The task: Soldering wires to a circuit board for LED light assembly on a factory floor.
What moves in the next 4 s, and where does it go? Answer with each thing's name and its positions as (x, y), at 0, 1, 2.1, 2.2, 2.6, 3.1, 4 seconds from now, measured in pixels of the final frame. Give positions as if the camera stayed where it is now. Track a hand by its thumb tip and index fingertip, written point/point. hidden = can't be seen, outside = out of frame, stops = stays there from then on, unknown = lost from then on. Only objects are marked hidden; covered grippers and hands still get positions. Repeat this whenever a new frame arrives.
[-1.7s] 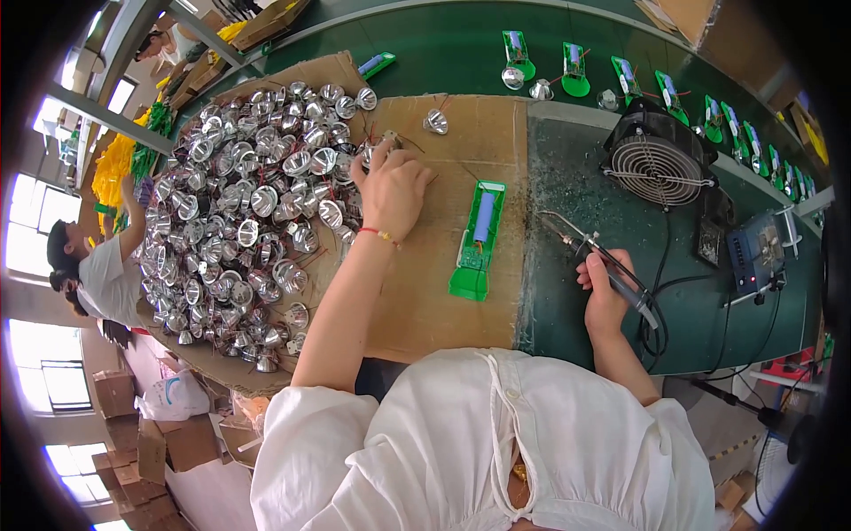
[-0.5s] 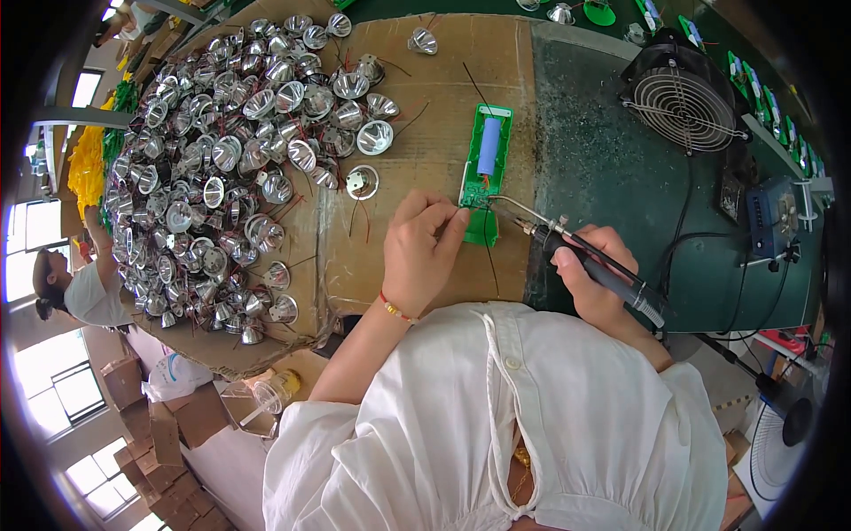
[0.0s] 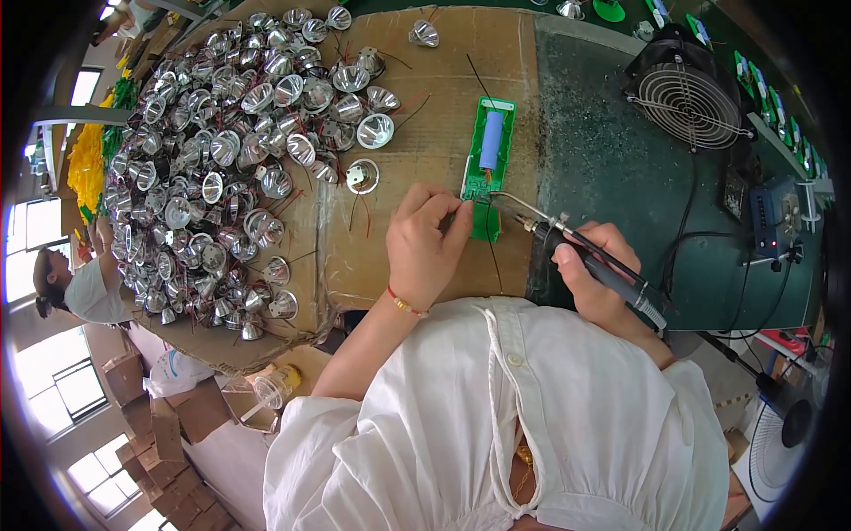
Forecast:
soldering iron with solder feeder: (596, 267) (600, 242) (634, 230) (628, 235) (631, 238) (620, 242) (625, 224)
green lamp housing with battery: (487, 166) (487, 166) (517, 51) outside outside stops
green lamp housing with battery: outside outside outside outside outside outside (482, 142)
silver LED reflector with wires: hidden hidden (507, 131) (499, 46) outside stops
left hand: (466, 206)/(460, 210) (465, 202)/(457, 206) (486, 91)/(477, 100) (478, 20)/(463, 22) (398, 49)/(382, 52) (367, 6)/outside (413, 119)/(408, 108)
right hand: (564, 247)/(574, 241) (571, 219)/(572, 220) (612, 208)/(612, 209) (607, 209)/(608, 210) (604, 210)/(607, 210) (593, 222)/(601, 220) (605, 203)/(606, 202)

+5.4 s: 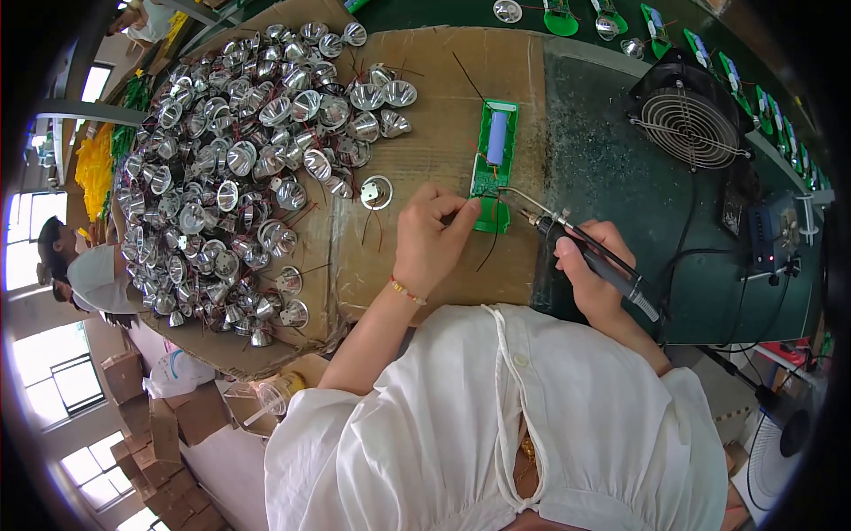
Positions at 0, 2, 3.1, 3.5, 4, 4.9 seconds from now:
soldering iron with solder feeder: (594, 260) (597, 253) (615, 246) (641, 234) (624, 242) (632, 235)
green lamp housing with battery: (493, 165) (493, 165) (493, 165) (497, 154) (539, 4) (539, 4)
green lamp housing with battery: outside outside outside outside outside (494, 166)
silver LED reflector with wires: hidden hidden hidden (494, 233) (520, 21) (520, 21)
left hand: (475, 203)/(470, 206) (474, 200)/(470, 206) (471, 199)/(467, 207) (473, 195)/(467, 199) outside (396, 54)/(373, 57)
right hand: (561, 240)/(571, 238) (567, 233)/(573, 227) (584, 217)/(587, 214) (616, 206)/(619, 207) (595, 219)/(605, 219) (604, 208)/(608, 208)

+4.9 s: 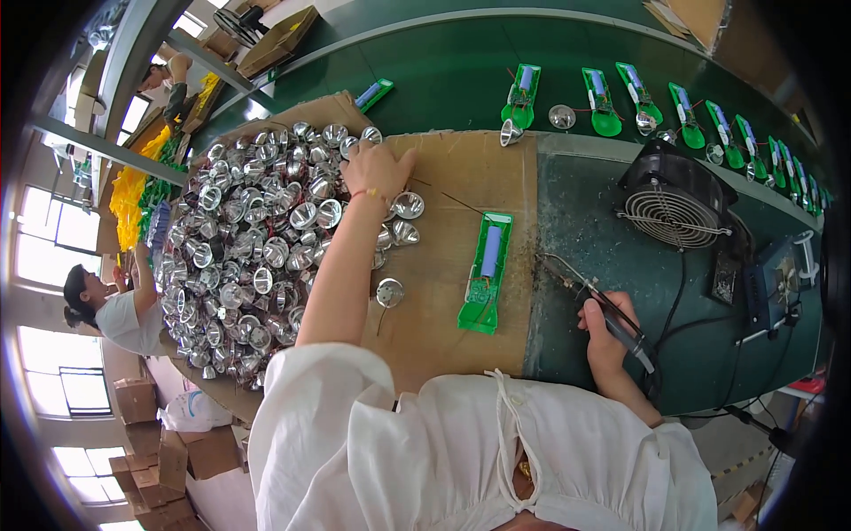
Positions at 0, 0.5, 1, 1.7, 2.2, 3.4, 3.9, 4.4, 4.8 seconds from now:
soldering iron with solder feeder: (614, 323) (614, 318) (582, 350) (577, 352) (586, 353) (582, 340) (579, 336) (600, 339) (581, 342)
silver LED reflector with wires: hidden (416, 270) hidden hidden (500, 130) stops
left hand: (408, 159)/(388, 161) (371, 220)/(374, 221) (468, 307)/(463, 307) (477, 302)/(470, 305) (461, 292)/(453, 289) (477, 306)/(470, 309) stops
right hand: (588, 300)/(593, 299) (590, 297)/(594, 295) (551, 335)/(560, 329) (550, 335)/(559, 331) (559, 335)/(566, 331) (551, 324)/(557, 318) (547, 319)/(553, 318) (569, 319)/(574, 314) (548, 325)/(555, 322)

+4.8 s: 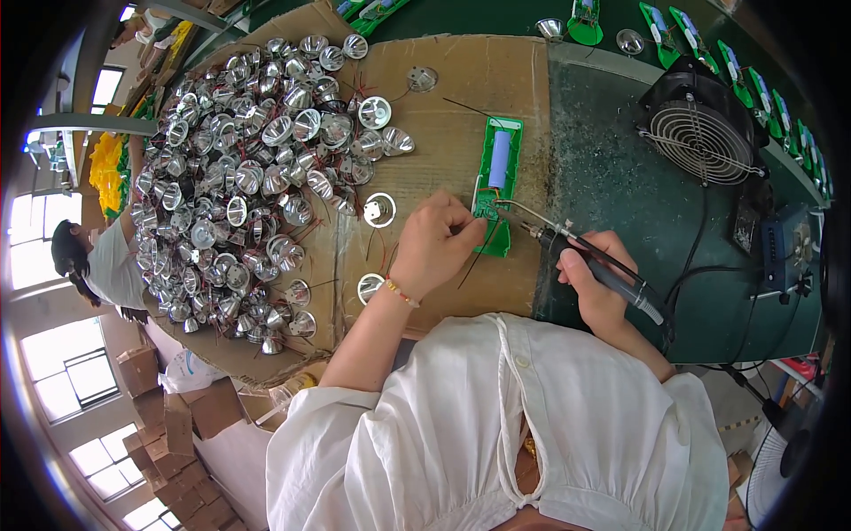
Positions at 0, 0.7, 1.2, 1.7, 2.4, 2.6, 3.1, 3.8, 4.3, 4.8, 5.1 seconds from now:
soldering iron with solder feeder: (602, 272) (614, 273) (635, 270) (636, 267) (635, 260) (631, 248) (632, 255) (623, 242) (623, 244) (630, 251) (627, 270)
green lamp housing with battery: (379, 13) (379, 13) (379, 13) (379, 13) (379, 13) (379, 13) (379, 13) (379, 13) (379, 13) (379, 13) (451, 4)
silver LED reflector with wires: (379, 210) (379, 210) (379, 210) (379, 210) (379, 210) (379, 210) (379, 210) (379, 210) (362, 127) hidden hidden
left hand: (479, 221)/(472, 230) (478, 220)/(471, 229) (457, 227)/(458, 226) (455, 34)/(438, 21) unknown
right hand: (565, 250)/(572, 247) (583, 251)/(589, 246) (612, 242)/(614, 239) (604, 231)/(607, 234) (605, 231)/(609, 235) (599, 216)/(604, 223) (607, 234)/(610, 242) (595, 214)/(599, 221) (594, 221)/(598, 226) (605, 228)/(609, 232) (597, 242)/(603, 244)

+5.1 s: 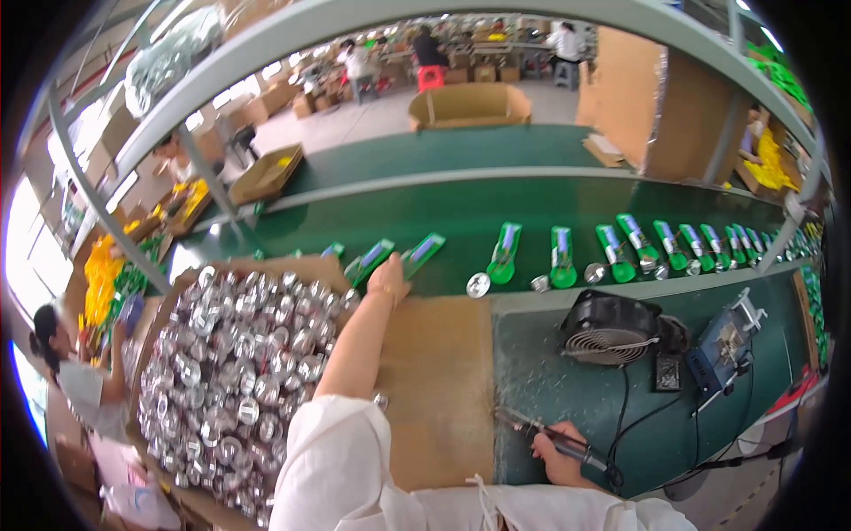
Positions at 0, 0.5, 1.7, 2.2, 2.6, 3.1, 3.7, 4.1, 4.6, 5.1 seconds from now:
soldering iron with solder feeder: (565, 445) (566, 431) (543, 462) (544, 457) (544, 457) (549, 456) (554, 461) (537, 450) stops
green lamp housing with battery: (419, 256) (445, 388) (451, 411) stops
left hand: (412, 284)/(394, 261) (456, 425)/(421, 394) (427, 444)/(425, 445) (446, 439)/(438, 441) (446, 439)/(438, 441) (441, 439)/(437, 441) (435, 439)/(430, 440) (441, 434)/(435, 440) stops
right hand: (537, 433)/(543, 433) (542, 422)/(545, 420) (513, 457)/(521, 447) (507, 450)/(518, 443) (510, 447)/(519, 444) (518, 447)/(524, 443) (515, 451)/(522, 445) (503, 442)/(511, 439) (506, 439)/(512, 437) (507, 446)/(515, 430)

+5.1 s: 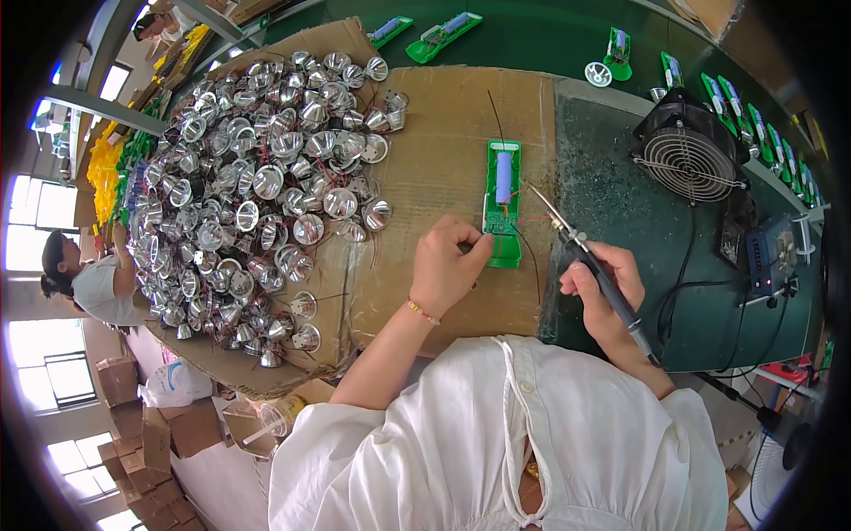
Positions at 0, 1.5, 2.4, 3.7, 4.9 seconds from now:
soldering iron with solder feeder: (605, 283) (534, 253) (526, 258) (636, 283) (637, 285)
left hand: (486, 238)/(478, 247) (482, 238)/(484, 232) (481, 252)/(485, 239) (468, 105)/(462, 95) (456, 47)/(452, 32)
right hand: (572, 266)/(582, 247) (521, 246)/(516, 213) (516, 247)/(513, 218) (610, 253)/(617, 241) (615, 259)/(620, 249)

